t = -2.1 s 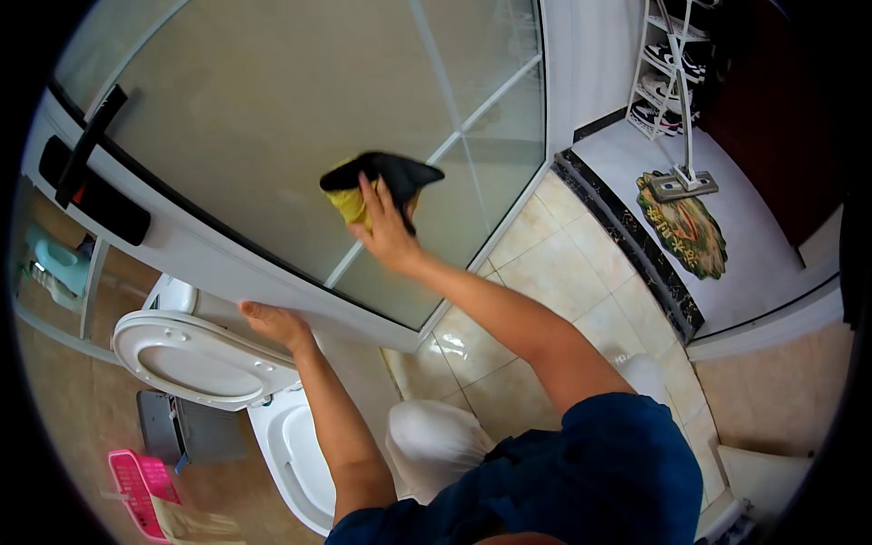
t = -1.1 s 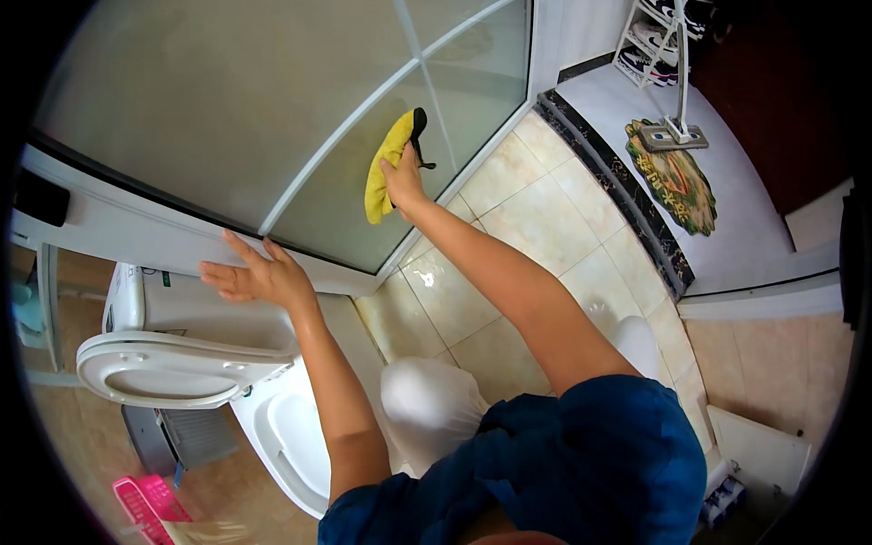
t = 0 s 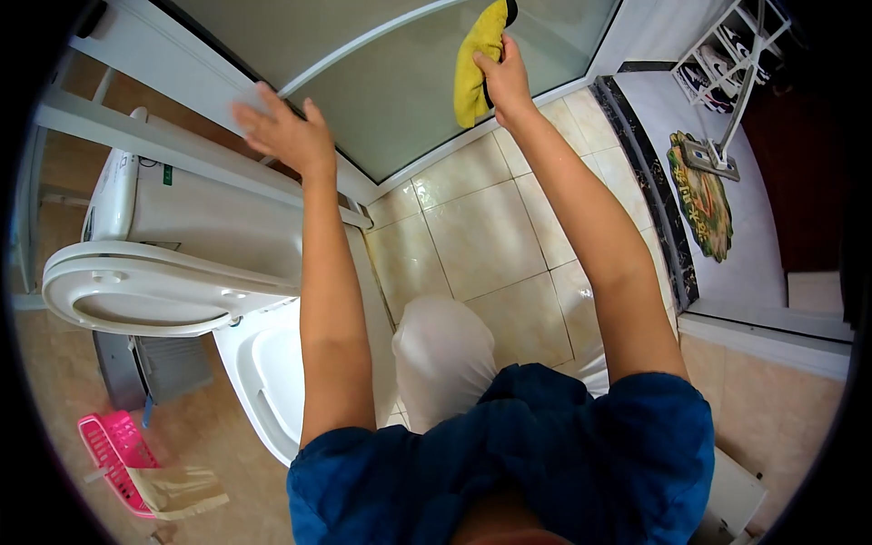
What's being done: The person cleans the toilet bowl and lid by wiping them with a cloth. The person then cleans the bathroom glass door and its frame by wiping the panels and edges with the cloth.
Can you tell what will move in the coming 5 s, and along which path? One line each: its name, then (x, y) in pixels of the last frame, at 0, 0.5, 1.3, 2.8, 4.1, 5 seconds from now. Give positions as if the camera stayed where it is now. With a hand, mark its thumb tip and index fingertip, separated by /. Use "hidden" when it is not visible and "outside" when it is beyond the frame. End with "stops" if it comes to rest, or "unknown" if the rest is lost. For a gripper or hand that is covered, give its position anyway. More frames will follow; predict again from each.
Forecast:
yellow and black cleaning cloth: (480, 61) (436, 35) outside (545, 67) (477, 117) (572, 84)
white-framed frosted glass door: (381, 68) (364, 57) outside (400, 5) (398, 23) (387, 58)
left hand: (306, 100)/(245, 95) (291, 98)/(223, 134) (258, 76)/(202, 126) (264, 72)/(207, 126) (271, 73)/(210, 122) (271, 77)/(213, 124)
right hand: (475, 53)/(489, 35) (430, 51)/(450, 17) outside (555, 54)/(553, 68) (490, 100)/(482, 114) (578, 69)/(578, 74)

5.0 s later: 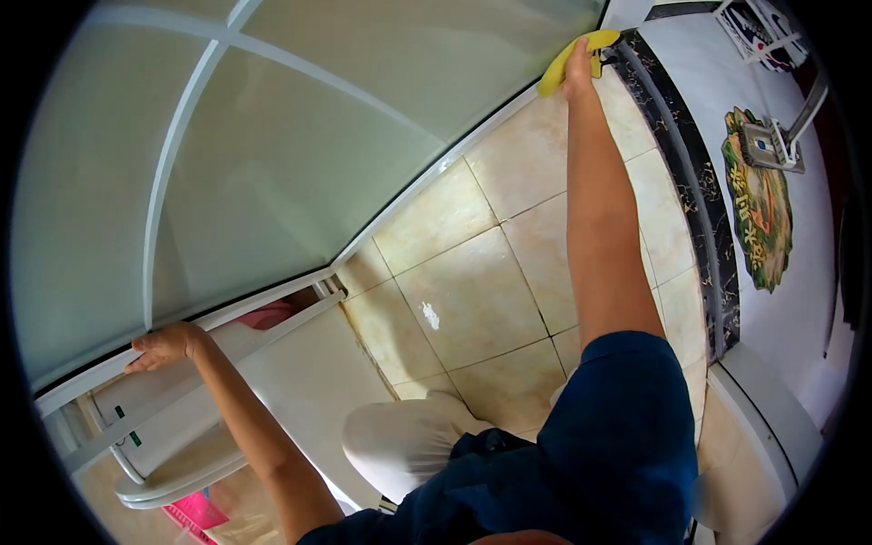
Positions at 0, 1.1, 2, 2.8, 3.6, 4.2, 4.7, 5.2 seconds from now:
yellow and black cleaning cloth: (575, 59) (316, 281) (207, 171) (68, 336) hidden hidden hidden hidden
white-framed frosted glass door: (259, 143) (243, 226) (137, 140) (85, 93) hidden hidden hidden hidden
left hand: (129, 340)/(131, 368) (138, 337)/(134, 365) (145, 332)/(136, 362) (162, 317)/(145, 349) (166, 322)/(143, 352) (162, 331)/(141, 355) unknown
right hand: (580, 36)/(582, 39) (334, 256)/(316, 262) (246, 183)/(178, 210) (91, 341)/(84, 376) (62, 398)/(64, 411) unknown

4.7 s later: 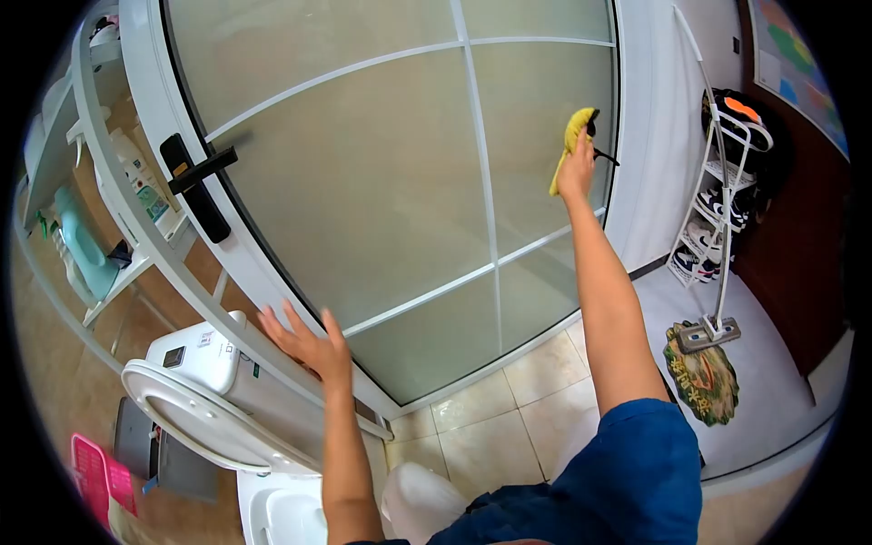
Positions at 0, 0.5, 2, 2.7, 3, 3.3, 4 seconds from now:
yellow and black cleaning cloth: (576, 146) (470, 150) (549, 2) hidden hidden outside outside
white-framed frosted glass door: (402, 184) (407, 200) (367, 86) outside outside outside outside
left hand: (321, 314)/(280, 301) (217, 142)/(209, 162) (215, 154)/(211, 172) (208, 167)/(207, 156) (205, 183)/(212, 153) (191, 176)/(204, 143) (199, 177)/(213, 145)
right hand: (568, 152)/(580, 122) (464, 176)/(434, 151) outside unknown

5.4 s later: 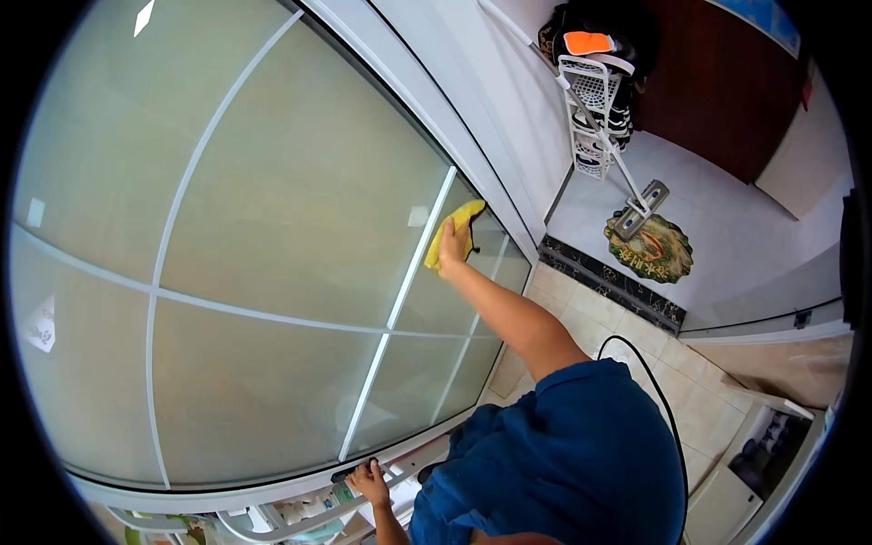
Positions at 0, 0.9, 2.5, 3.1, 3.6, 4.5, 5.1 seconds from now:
yellow and black cleaning cloth: (455, 232) (354, 74) (415, 15) outside outside (483, 144) (438, 94)
white-framed frosted glass door: (272, 279) (228, 273) (376, 130) stops
right hand: (449, 219)/(463, 220) (332, 109)/(339, 67) (411, 39)/(391, 17) unknown

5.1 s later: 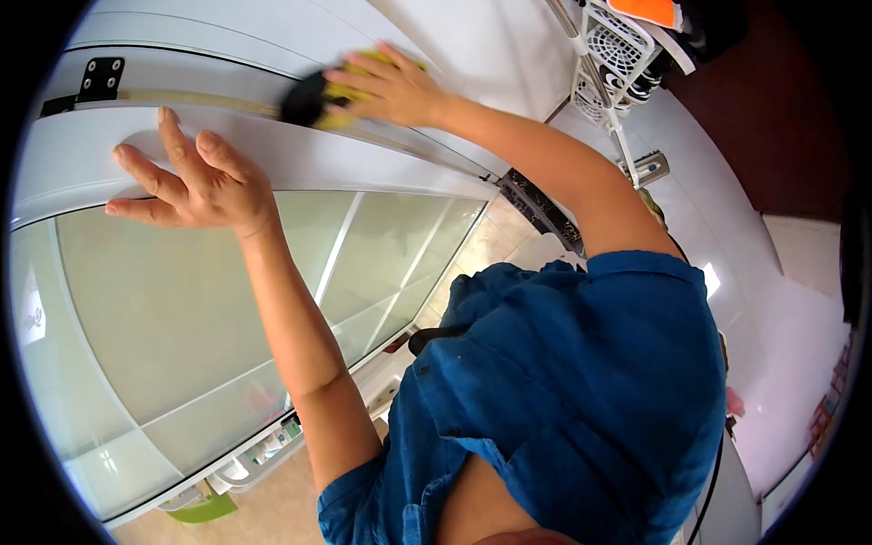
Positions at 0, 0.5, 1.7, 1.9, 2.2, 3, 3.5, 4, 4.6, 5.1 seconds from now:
yellow and black cleaning cloth: (334, 95) (398, 121) (335, 59) (359, 88) (412, 108) (361, 64) (466, 145) (462, 39) (414, 147) (388, 176)
left hand: (197, 137)/(178, 105) (203, 128)/(180, 107) (200, 134)/(159, 117) (201, 130)/(160, 117) (208, 125)/(167, 108) (220, 115)/(171, 109) (221, 109)/(171, 109) (227, 107)/(169, 111) (230, 108)/(174, 107) (225, 122)/(181, 106)
right hand: (370, 104)/(338, 111) (411, 111)/(383, 103) (296, 110)/(268, 75) (333, 114)/(307, 108) (389, 129)/(362, 123) (362, 57)/(349, 38) (468, 141)/(466, 128) (448, 80)/(445, 50) (403, 151)/(398, 133) (396, 211)/(366, 217)

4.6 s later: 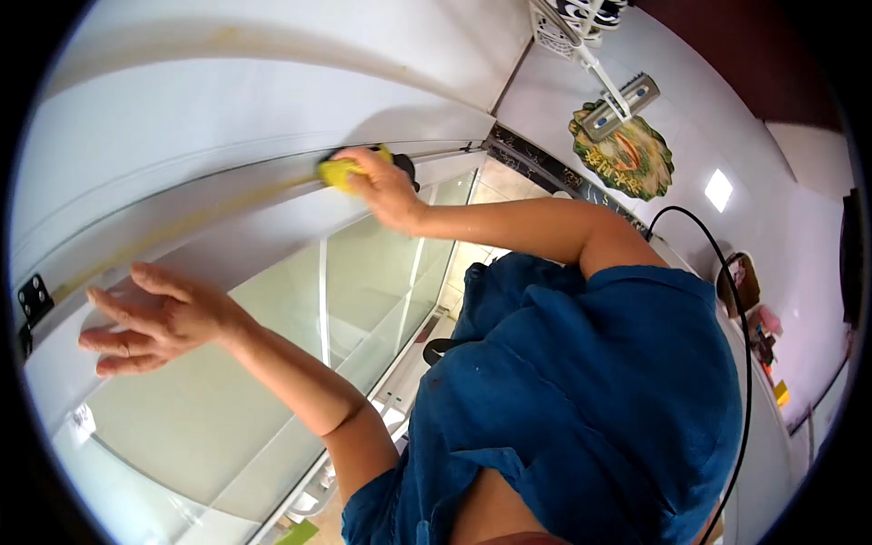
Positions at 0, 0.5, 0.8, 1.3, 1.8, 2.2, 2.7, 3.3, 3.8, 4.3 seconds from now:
yellow and black cleaning cloth: (361, 170) (348, 206) (248, 207) (291, 238) (400, 298) (388, 416) (434, 453) (649, 520) hidden hidden
left hand: (135, 265)/(96, 280) (137, 286)/(102, 273) (151, 353)/(102, 322) (310, 391)/(281, 396) (397, 381)/(388, 372) (385, 427)/(385, 404) (436, 465)/(432, 453) (645, 529)/(664, 515) unknown
right hand: (350, 179)/(339, 160) (369, 239)/(339, 257) (281, 262)/(254, 297) (326, 251)/(312, 281) (390, 299)/(381, 304) (372, 428)/(372, 425) (408, 442)/(407, 441) (525, 441)/(530, 435) (586, 441)/(591, 433) (655, 469)/(662, 463)

